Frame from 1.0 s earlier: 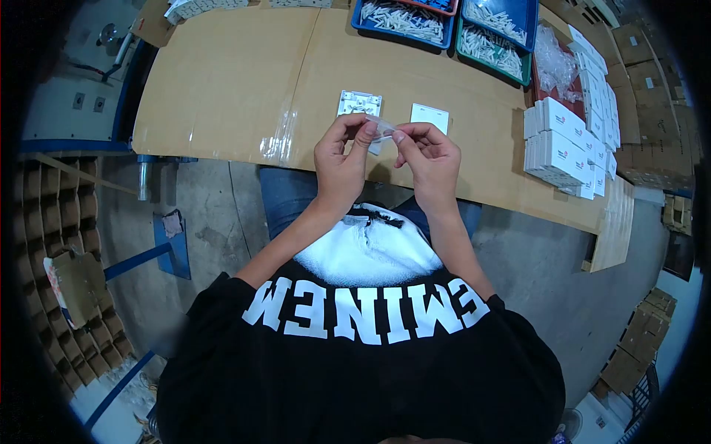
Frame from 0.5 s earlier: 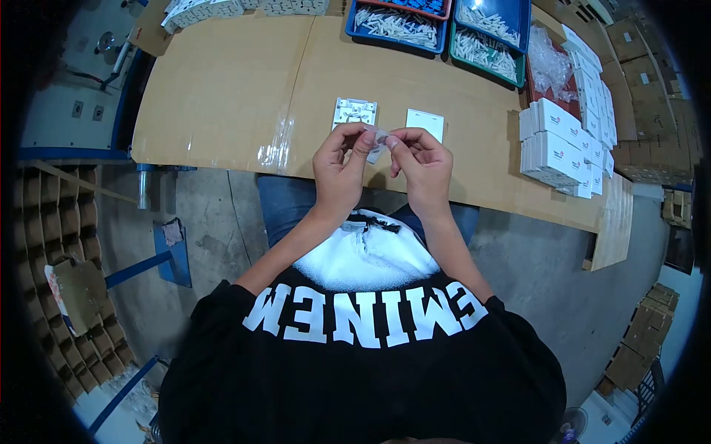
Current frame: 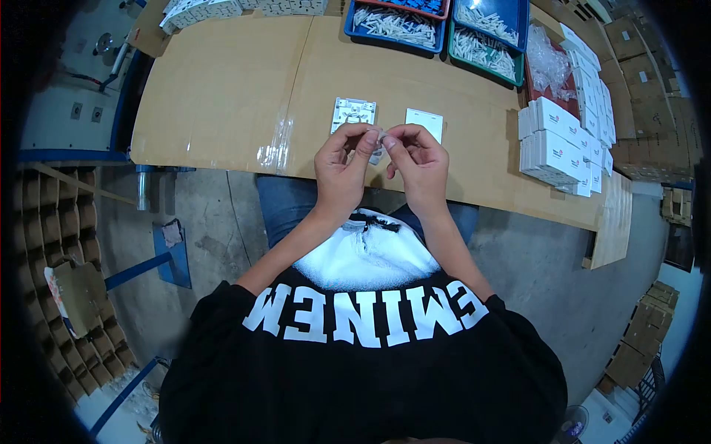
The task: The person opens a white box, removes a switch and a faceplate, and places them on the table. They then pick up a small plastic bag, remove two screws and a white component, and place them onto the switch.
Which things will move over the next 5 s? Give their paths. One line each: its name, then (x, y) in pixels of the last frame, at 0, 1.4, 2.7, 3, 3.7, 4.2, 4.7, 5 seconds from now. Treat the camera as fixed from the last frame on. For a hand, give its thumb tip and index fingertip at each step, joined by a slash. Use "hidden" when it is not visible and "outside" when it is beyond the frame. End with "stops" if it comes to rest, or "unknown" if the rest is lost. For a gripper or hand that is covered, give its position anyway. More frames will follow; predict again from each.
left hand: (373, 136)/(374, 132) (378, 141)/(376, 134) (378, 138)/(377, 133) (380, 140)/(381, 135) (368, 133)/(370, 131) (363, 131)/(365, 127) (358, 131)/(379, 138) (365, 134)/(371, 128)
right hand: (388, 140)/(388, 135) (388, 144)/(389, 140) (389, 140)/(389, 137) (389, 139)/(390, 136) (392, 137)/(394, 135) (391, 139)/(390, 128) (402, 149)/(395, 143) (403, 150)/(395, 140)

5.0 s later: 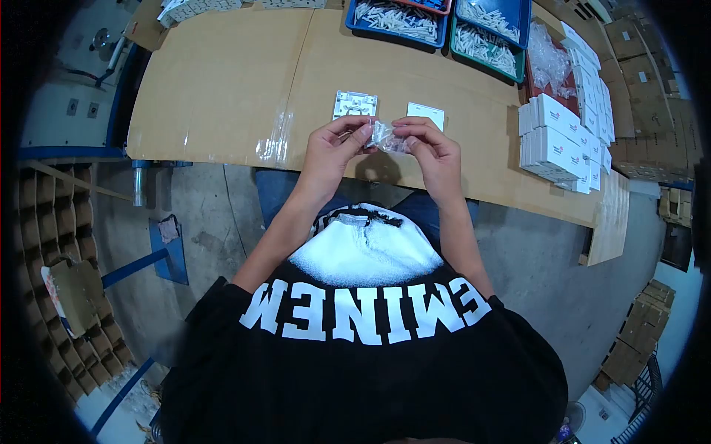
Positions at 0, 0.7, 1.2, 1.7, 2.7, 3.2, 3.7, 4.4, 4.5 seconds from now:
small clear plastic bag of screws: (386, 137) (386, 133) (384, 137) (380, 144) (360, 110) (354, 108) stops
left hand: (368, 128)/(373, 121) (374, 137)/(371, 114) (381, 145)/(379, 117) (372, 145)/(375, 133) (349, 113)/(349, 105) (343, 112)/(340, 101) (341, 114)/(339, 108) (352, 131)/(344, 114) (352, 131)/(343, 116)
right hand: (406, 144)/(399, 133) (395, 146)/(396, 121) (395, 145)/(392, 123) (391, 147)/(387, 138) (372, 114)/(373, 108) (367, 112)/(369, 107) (368, 113)/(369, 109) stops

